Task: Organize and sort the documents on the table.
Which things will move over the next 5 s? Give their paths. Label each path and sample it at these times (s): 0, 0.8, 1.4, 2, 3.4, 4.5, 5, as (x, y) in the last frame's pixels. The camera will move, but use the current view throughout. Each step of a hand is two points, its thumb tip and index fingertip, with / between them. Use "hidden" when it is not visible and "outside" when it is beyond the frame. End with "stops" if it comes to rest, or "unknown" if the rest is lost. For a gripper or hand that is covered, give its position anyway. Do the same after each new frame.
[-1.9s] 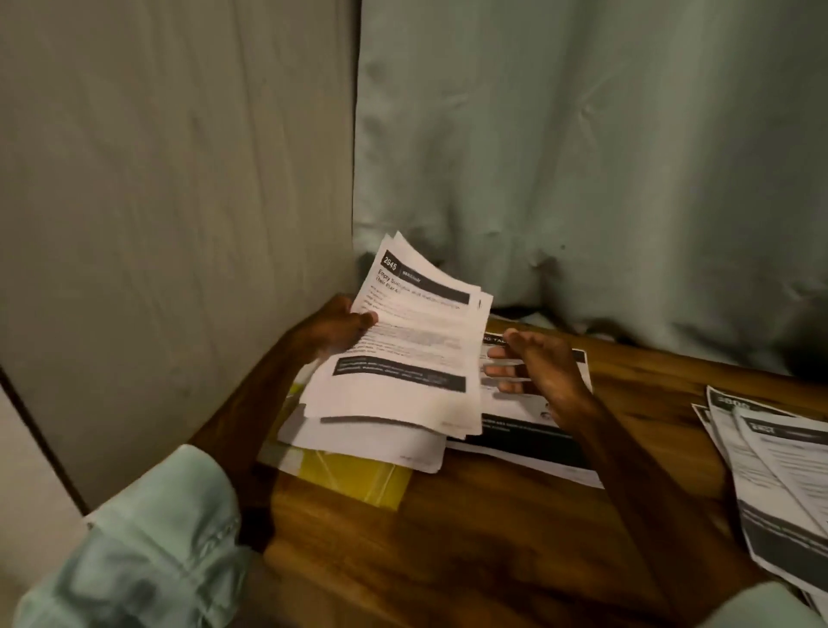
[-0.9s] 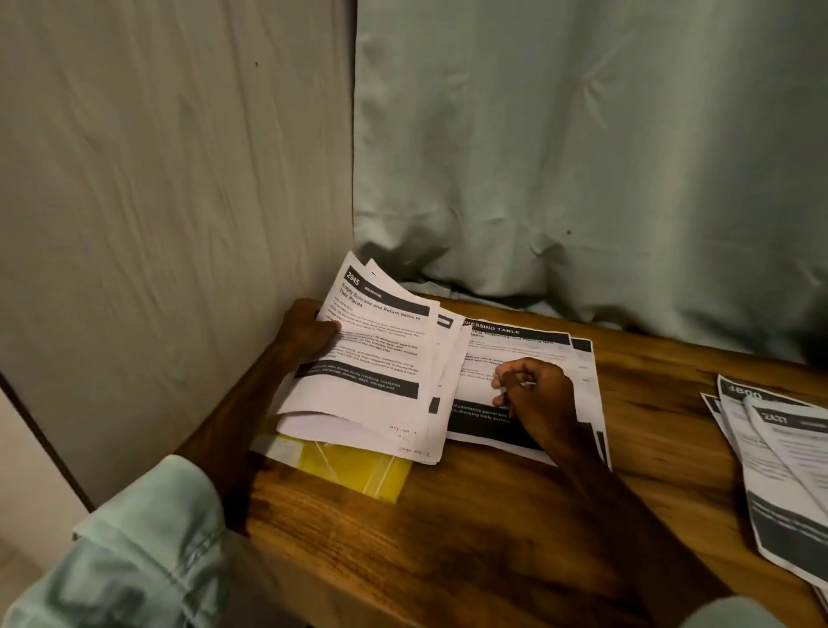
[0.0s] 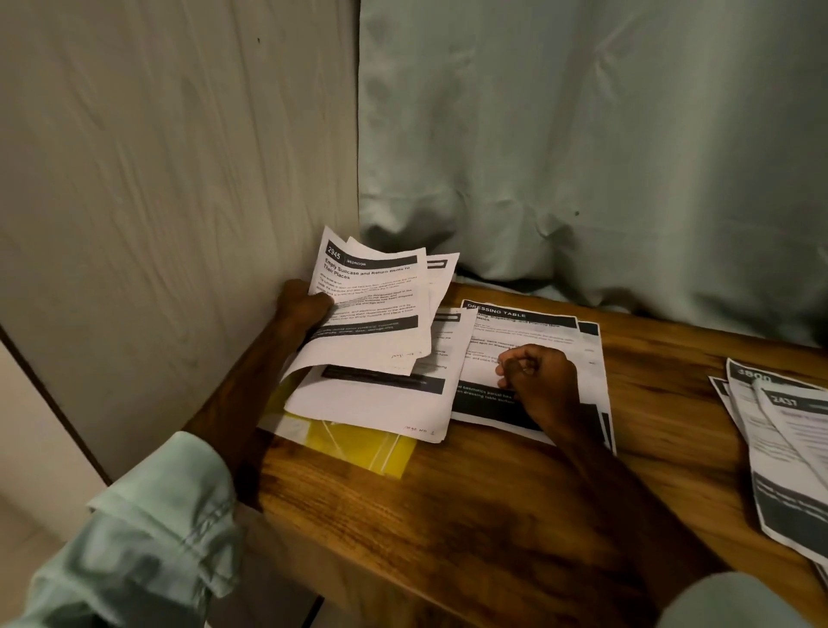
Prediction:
printed sheets headed 2945: (371, 304) (406, 361) (392, 362) stops
printed sheets headed 3800 Kitchen: (739, 391) (739, 391) (739, 391) (824, 470) (682, 390) (703, 411) (692, 422)
left hand: (329, 306)/(327, 299) (389, 317)/(380, 287) (645, 404)/(661, 404) (731, 416)/(724, 435) (620, 312)/(623, 313) (588, 289)/(573, 286) (603, 285)/(587, 281)
right hand: (509, 354)/(503, 359) (520, 344)/(517, 339) (711, 429)/(734, 421) (753, 427)/(765, 416) (779, 404)/(785, 397) (800, 412)/(801, 414) (768, 403)/(776, 388)

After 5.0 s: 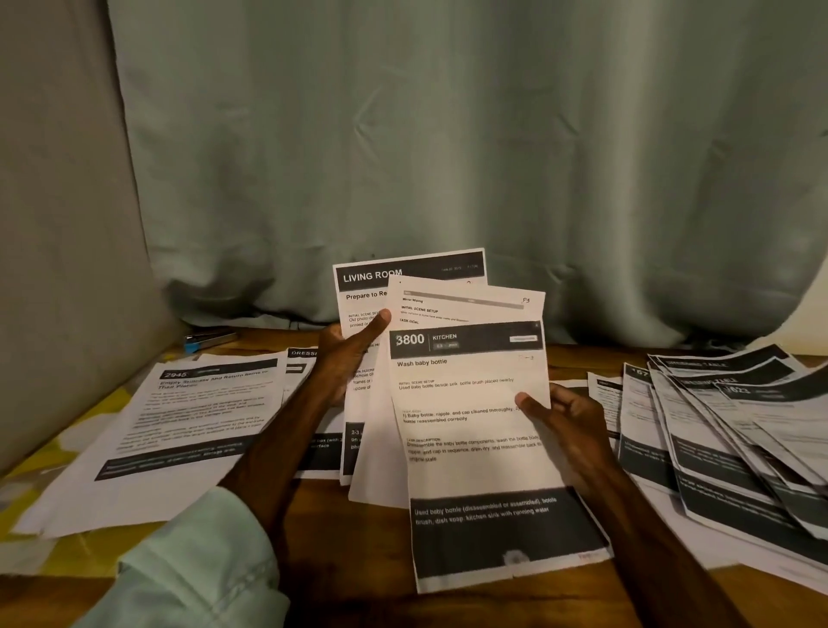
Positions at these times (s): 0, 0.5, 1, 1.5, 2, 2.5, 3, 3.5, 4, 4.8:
printed sheets headed 3800 Kitchen: (476, 427) (479, 424) (479, 423) (481, 424) (481, 423) (482, 418) (492, 421) (476, 427) (352, 406) (345, 407)
left hand: (390, 320)/(382, 318) (374, 313)/(370, 313) (374, 315)/(370, 314) (380, 316)/(377, 317) (384, 316)/(381, 319) (415, 340)/(421, 345) (433, 340)/(457, 357) (452, 392)/(441, 377) (337, 376)/(321, 350) (590, 439)/(567, 410)
right hand: (518, 399)/(523, 386) (528, 401)/(527, 390) (524, 401)/(525, 391) (527, 401)/(526, 393) (527, 401)/(525, 392) (525, 391)/(529, 383) (540, 402)/(544, 404) (509, 408)/(516, 390) (501, 396)/(495, 386) (659, 460)/(712, 443)

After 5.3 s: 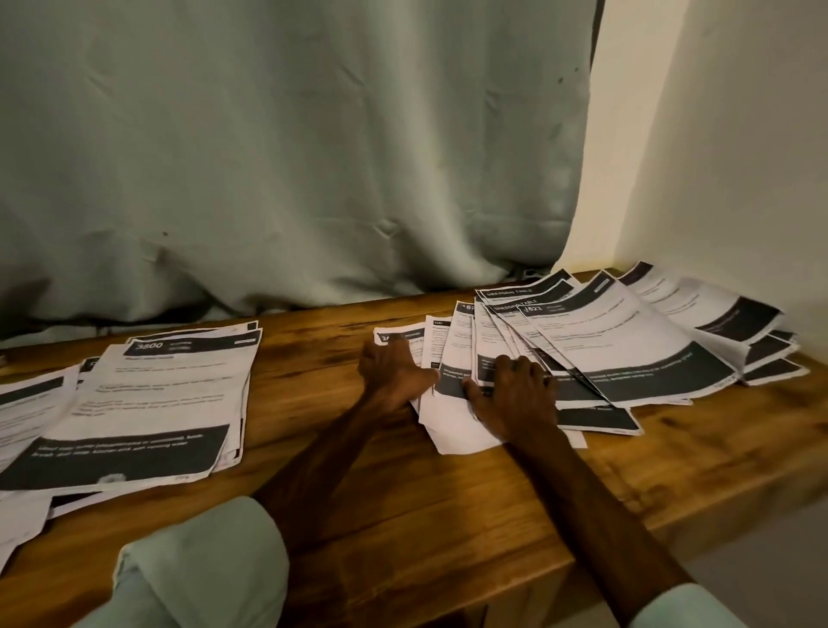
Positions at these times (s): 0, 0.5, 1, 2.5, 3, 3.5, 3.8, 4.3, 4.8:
printed sheet headed 1623 Kitchen: (621, 343) (621, 343) (621, 343) (533, 375) (440, 404) (468, 401) (419, 390) (429, 406) (461, 368)
Dressing Table sheet about a pouch: (520, 308) (520, 308) (520, 308) (485, 318) (363, 388) (435, 341) (379, 315) (405, 340) (429, 294)
Dressing Table sheet about serum transfer: (517, 291) (517, 291) (517, 291) (480, 303) (397, 317) (426, 304) (419, 261) (409, 310) (434, 274)
loose stack of printed sheets: (459, 382) (467, 384) (458, 384) (485, 394) (469, 408) (474, 417) (437, 410) (445, 422) (504, 398)
left hand: (436, 371)/(405, 342) (425, 366)/(404, 332) (424, 366)/(386, 338) (447, 381)/(437, 351) (358, 347)/(367, 360) (417, 376)/(404, 357) (369, 358)/(367, 342) (386, 368)/(379, 356) (404, 343)/(402, 350)
right hand: (463, 380)/(500, 364) (465, 378)/(497, 367) (465, 378)/(491, 372) (455, 371)/(471, 341) (410, 332)/(423, 359) (500, 367)/(535, 360) (508, 357)/(505, 364) (510, 364)/(508, 354) (534, 331)/(543, 317)

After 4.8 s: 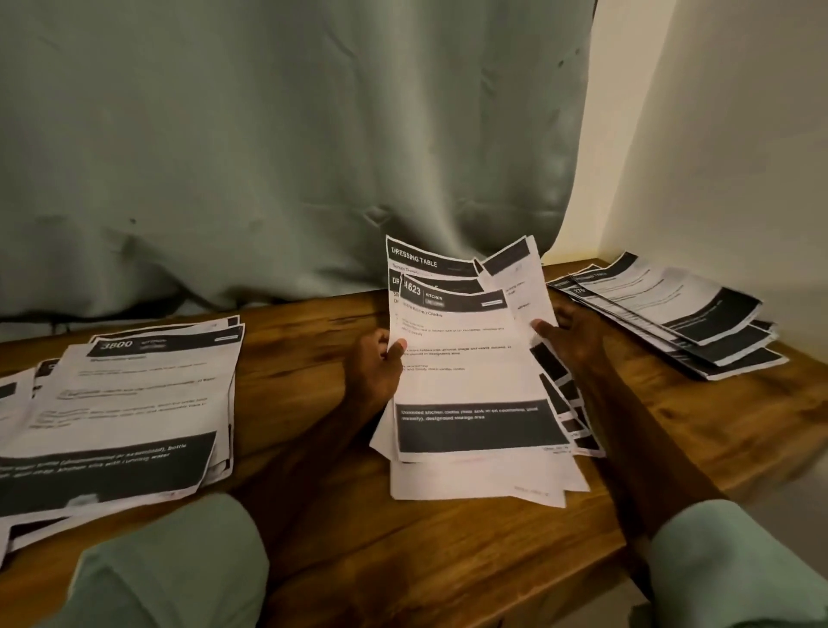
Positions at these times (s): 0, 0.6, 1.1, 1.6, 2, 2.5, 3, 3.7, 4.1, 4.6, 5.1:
printed sheet headed 1623 Kitchen: (468, 365) (484, 360) (487, 351) (479, 347) (466, 340) (452, 330) (449, 324) (392, 314) (406, 315) (405, 319) (420, 333)
Dressing Table sheet about a pouch: (433, 287) hidden hidden (479, 246) (460, 232) (460, 222) (513, 303) (501, 299) (511, 300) (515, 297) (507, 336)
Dressing Table sheet about serum transfer: (433, 265) (460, 259) (490, 227) (464, 230) (523, 401) stops
loose stack of printed sheets: (511, 395) (522, 433) stops
left hand: (401, 338)/(399, 345) (424, 319)/(423, 334) (416, 319)/(422, 319) (410, 323)/(389, 305) (401, 315)/(396, 310) (387, 309)/(388, 303) (385, 308)/(388, 301) (328, 301)/(328, 293) (341, 303)/(343, 298) (339, 306)/(342, 303) (357, 303)/(363, 301)
right hand: (534, 324)/(541, 310) (496, 324)/(518, 312) (508, 307)/(528, 302) (513, 300)/(511, 300) (512, 294)/(508, 293) (519, 292)/(501, 296) (501, 307)/(501, 300) (520, 297)/(510, 295) (514, 299)/(502, 298) (517, 298)/(503, 298) (482, 309)/(480, 300)

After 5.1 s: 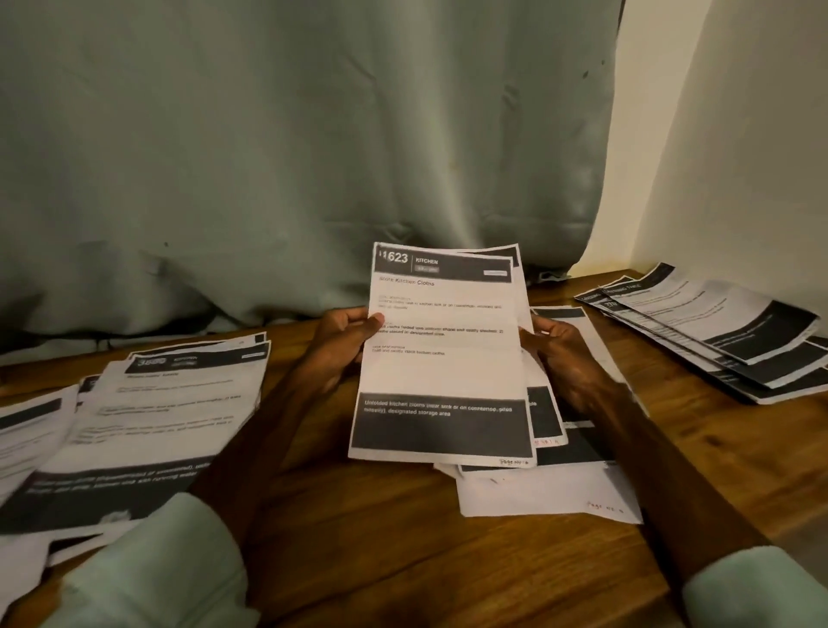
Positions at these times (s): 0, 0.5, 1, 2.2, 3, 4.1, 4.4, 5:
printed sheets headed 3800 Kitchen: (149, 434) (149, 434) (149, 434) (149, 434) (149, 434) (128, 440) (101, 441) (102, 457)
printed sheet headed 1623 Kitchen: (444, 352) (280, 320) (306, 351) (393, 373) (428, 391) (282, 423) (284, 422) (290, 401)
Dressing Table sheet about a pouch: (533, 363) (308, 422) (204, 587) (200, 529) stops
left hand: (381, 321)/(386, 318) (194, 306)/(201, 304) (218, 352)/(224, 354) (321, 345)/(330, 340) (282, 366)/(281, 369) (158, 414)/(110, 378) (143, 415)/(110, 395) (147, 417)/(102, 382)
right hand: (508, 327)/(506, 317) (394, 346)/(393, 334) (382, 382)/(391, 380) (473, 317)/(451, 335) (463, 381)/(461, 366) (322, 395)/(319, 391) (324, 394)/(320, 388) (334, 379)/(329, 374)

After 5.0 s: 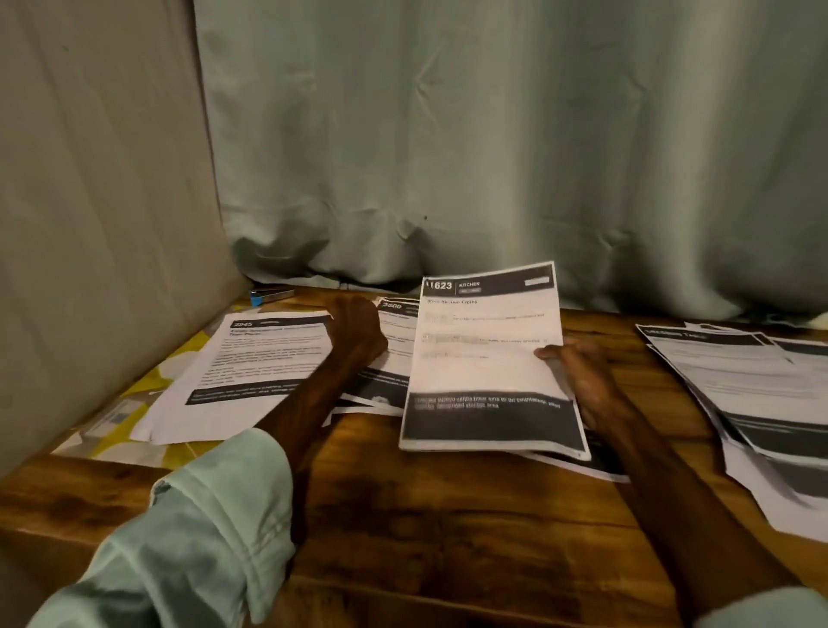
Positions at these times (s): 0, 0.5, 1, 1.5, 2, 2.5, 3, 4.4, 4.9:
printed sheets headed 3800 Kitchen: (386, 352) (403, 355) stops
printed sheet headed 1623 Kitchen: (492, 360) (652, 343) (621, 387) (616, 392) (606, 390) (577, 434) (585, 454) stops
Dressing Table sheet about a pouch: (582, 460) (539, 398) (532, 424) (537, 424) (475, 342) (473, 344) (458, 347) stops
Dressing Table sheet about serum transfer: (750, 386) (750, 386) (750, 386) (750, 386) (750, 386) (750, 386) (750, 386) (806, 382) (698, 356)
left hand: (383, 341)/(360, 308) (524, 386)/(487, 352) (506, 392)/(487, 356) (527, 359)/(502, 340) (452, 345)/(412, 300) (461, 360)/(438, 305) (580, 377)/(594, 372) (661, 352)/(661, 371) (598, 349)/(602, 335)
right hand: (539, 352)/(534, 347) (686, 362)/(688, 361) (659, 399)/(660, 394) (655, 404)/(660, 401) (648, 398)/(652, 392) (621, 429)/(621, 416) (724, 410)/(755, 392) (679, 391)/(689, 377) (730, 382)/(723, 369)

